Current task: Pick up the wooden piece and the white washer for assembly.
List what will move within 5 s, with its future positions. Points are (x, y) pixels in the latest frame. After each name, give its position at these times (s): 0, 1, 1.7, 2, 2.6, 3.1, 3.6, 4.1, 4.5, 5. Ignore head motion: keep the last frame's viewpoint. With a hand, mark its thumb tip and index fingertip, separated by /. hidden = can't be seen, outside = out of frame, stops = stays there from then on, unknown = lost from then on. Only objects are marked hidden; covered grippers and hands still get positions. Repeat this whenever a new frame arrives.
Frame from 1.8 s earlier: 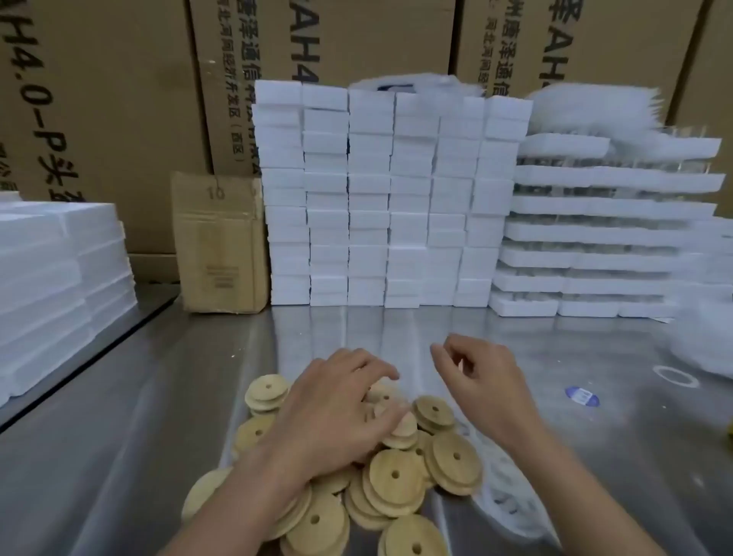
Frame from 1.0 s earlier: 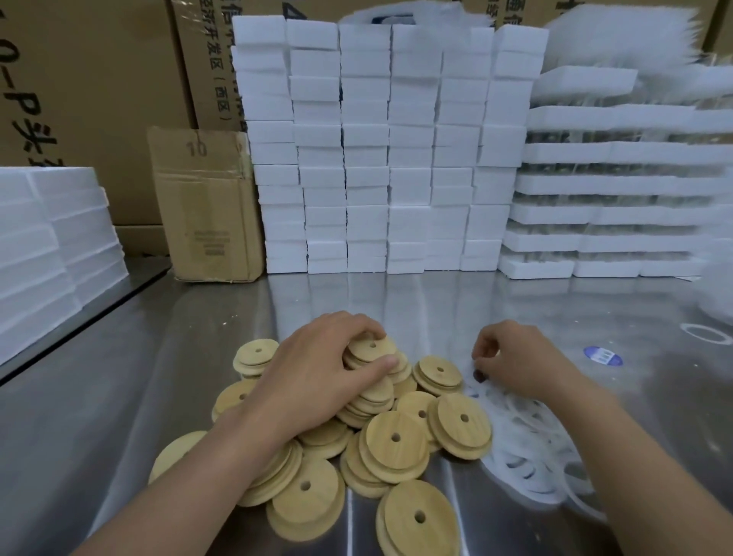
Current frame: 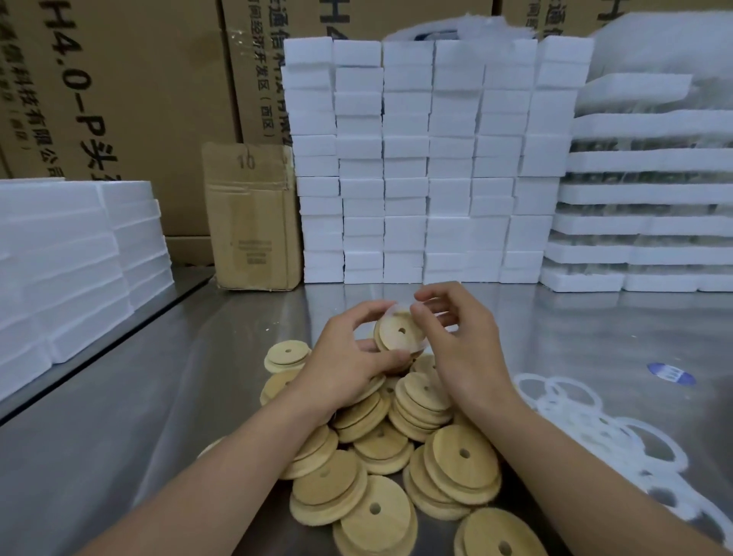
round wooden lid with hole: (400, 332) (397, 331) (395, 326) (396, 329) (391, 321) (403, 332) (392, 321) (391, 336) (397, 334) (385, 321)
white silicone washer ring: (407, 323) (394, 339) (394, 334) (397, 333) (391, 322) (403, 335) (392, 324) (391, 341) (399, 338) (388, 324)
left hand: (408, 356)/(397, 305) (382, 322)/(397, 306) (386, 320)/(387, 304) (383, 319)/(384, 305) (376, 316)/(378, 299) (392, 320)/(394, 309) (375, 315)/(377, 306) (386, 315)/(387, 311) (393, 317)/(393, 312) (370, 306)/(373, 305)
right hand: (420, 303)/(419, 298) (410, 312)/(418, 305) (411, 315)/(415, 316) (418, 310)/(415, 313) (412, 318)/(415, 325) (422, 310)/(421, 318) (411, 315)/(415, 328) (408, 320)/(412, 325) (414, 312)/(413, 316) (415, 326)/(412, 326)

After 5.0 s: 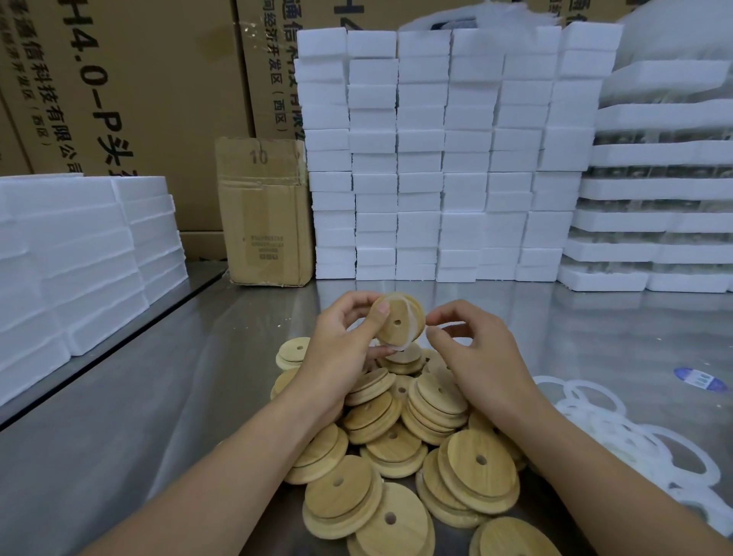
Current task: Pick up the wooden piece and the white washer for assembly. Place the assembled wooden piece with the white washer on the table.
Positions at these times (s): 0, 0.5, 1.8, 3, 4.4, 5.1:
round wooden lid with hole: (399, 320) (403, 338) (410, 340) (405, 338) (626, 361) (565, 312)
white silicone washer ring: (401, 323) (403, 341) (410, 340) (405, 337) (625, 363) (564, 314)
round wooden lid with hole: hidden hidden (552, 467) (552, 467) (552, 467) (547, 439)
round wooden lid with hole: (391, 522) (391, 522) (391, 522) (391, 522) (391, 522) (398, 508)
round wooden lid with hole: (480, 468) (480, 468) (480, 468) (480, 468) (480, 468) (468, 452)
left hand: (383, 304)/(386, 303) (403, 315)/(403, 310) (413, 326)/(413, 320) (406, 318)/(409, 311) (395, 321)/(411, 319) outside/(689, 501)
right hand: (429, 326)/(426, 326) (419, 318)/(422, 322) (428, 321)/(429, 326) (439, 307)/(437, 314) (643, 353)/(652, 357) (628, 371)/(623, 345)

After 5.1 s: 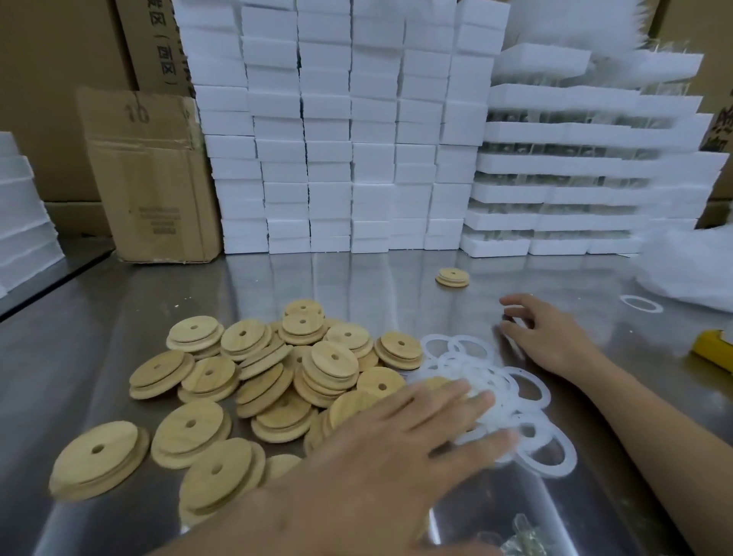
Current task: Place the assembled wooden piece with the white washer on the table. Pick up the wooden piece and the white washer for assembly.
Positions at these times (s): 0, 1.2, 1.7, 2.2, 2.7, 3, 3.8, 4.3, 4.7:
round wooden lid with hole: (435, 389) (424, 367) (381, 306) (362, 302) (368, 315) (369, 311) (363, 308) (361, 318) (361, 314)
white silicone washer ring: hidden (471, 338) (402, 260) (368, 294) (363, 315) (363, 311) (359, 309) (355, 317) (358, 317)
round wooden lid with hole: (282, 469) (237, 394) stops
round wooden lid with hole: (221, 478) (170, 425) stops
round wooden lid with hole: (350, 409) (316, 336) hidden hidden hidden hidden hidden hidden hidden
left hand: (480, 501)/(513, 424) (421, 381)/(432, 353) (391, 331)/(368, 265) (378, 320)/(357, 273) (364, 301)/(368, 272) (358, 304)/(368, 276) (337, 296)/(353, 275) (349, 295)/(354, 273) (344, 296)/(354, 280)
right hand: (501, 324)/(500, 303) (470, 322)/(472, 327) (415, 231)/(417, 236) (382, 279)/(380, 286) (369, 288)/(367, 290) (371, 283)/(369, 285) (376, 281)/(375, 293) (363, 290)/(361, 295) (368, 286)/(368, 297)

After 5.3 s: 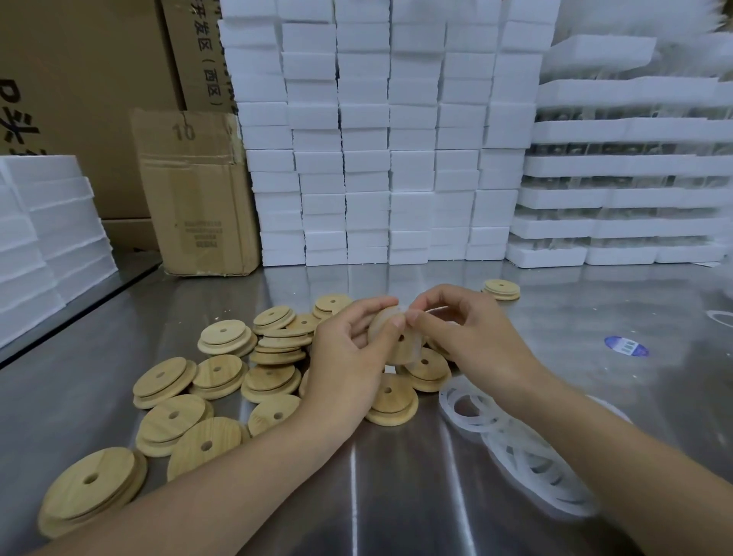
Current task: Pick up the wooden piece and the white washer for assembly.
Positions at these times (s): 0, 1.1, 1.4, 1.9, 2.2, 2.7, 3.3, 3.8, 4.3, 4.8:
round wooden lid with hole: (400, 337) (407, 337) (414, 332) (402, 329) (396, 328) (400, 333) (410, 332) (402, 327) (399, 324) (395, 316)
white silicone washer ring: (396, 335) (407, 334) (414, 331) (402, 329) (398, 328) (395, 330) (410, 331) (404, 325) (400, 321) (397, 315)
left hand: (400, 317)/(396, 300) (398, 316)/(391, 306) (404, 317)/(397, 303) (383, 311)/(379, 301) (377, 311)/(378, 290) (392, 320)/(404, 304) (398, 321)/(405, 304) (392, 321)/(401, 301) (389, 318)/(397, 302) (381, 311)/(385, 296)
right hand: (411, 313)/(411, 320) (409, 315)/(410, 316) (423, 302)/(423, 307) (439, 296)/(435, 307) (422, 298)/(416, 325) (412, 304)/(407, 307) (420, 305)/(423, 317) (486, 262)/(484, 273) (415, 311)/(425, 325) (507, 249)/(501, 262)

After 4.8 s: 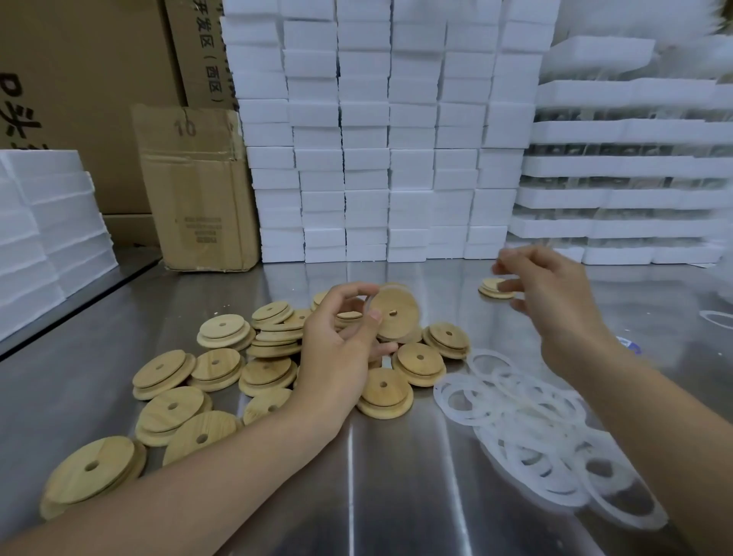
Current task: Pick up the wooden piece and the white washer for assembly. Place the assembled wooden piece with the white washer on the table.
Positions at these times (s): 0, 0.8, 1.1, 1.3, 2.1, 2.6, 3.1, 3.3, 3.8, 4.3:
round wooden lid with hole: (393, 313) (493, 330) (464, 306) (433, 271) stops
white silicone washer ring: (394, 312) (493, 332) (464, 307) (433, 272) stops
round wooden lid with hole: (447, 339) (447, 339) (447, 339) (447, 339) (451, 329) (398, 318) (380, 307) (379, 305) (395, 318) (415, 331)
white silicone washer ring: hidden hidden hidden hidden hidden hidden (466, 355) (461, 309) (406, 335) (414, 328)
left hand: (378, 307)/(381, 291) (384, 316)/(397, 311) (388, 317)/(403, 313) (389, 321)/(405, 316) (434, 362)/(433, 332) (420, 339)/(392, 289) (382, 324)/(369, 278) (377, 318)/(367, 276) (397, 317)/(383, 280) (406, 331)/(418, 297)
right hand: (503, 247)/(496, 260) (521, 311)/(524, 328) (510, 317)/(494, 283) (520, 305)/(499, 263) (439, 339)/(439, 304) (450, 290)/(435, 291) (451, 346)/(455, 350) (461, 283)/(462, 287) (415, 308)/(414, 315) (420, 297)/(421, 308)

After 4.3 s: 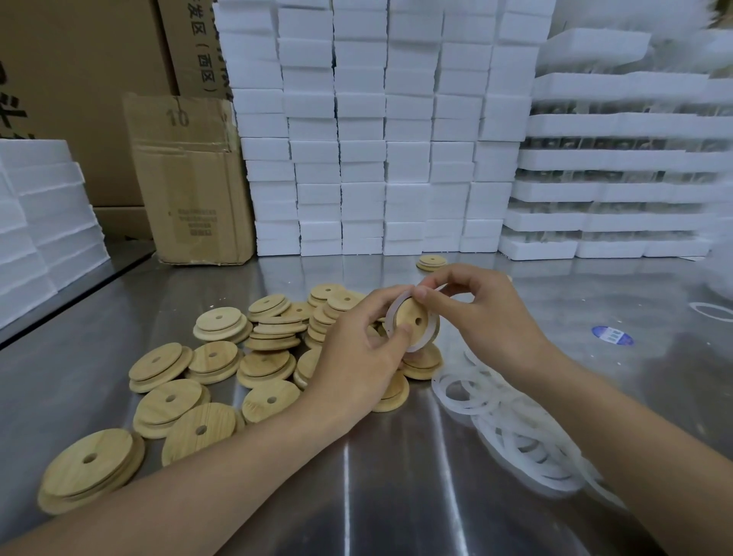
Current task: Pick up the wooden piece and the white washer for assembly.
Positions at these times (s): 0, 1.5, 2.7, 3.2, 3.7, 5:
left hand: (404, 323)/(417, 289) (402, 307)/(411, 280) stops
right hand: (418, 289)/(419, 300) (426, 285)/(426, 302) (431, 286)/(433, 305) (435, 285)/(432, 296) (433, 284)/(432, 298) (429, 317)/(435, 328)

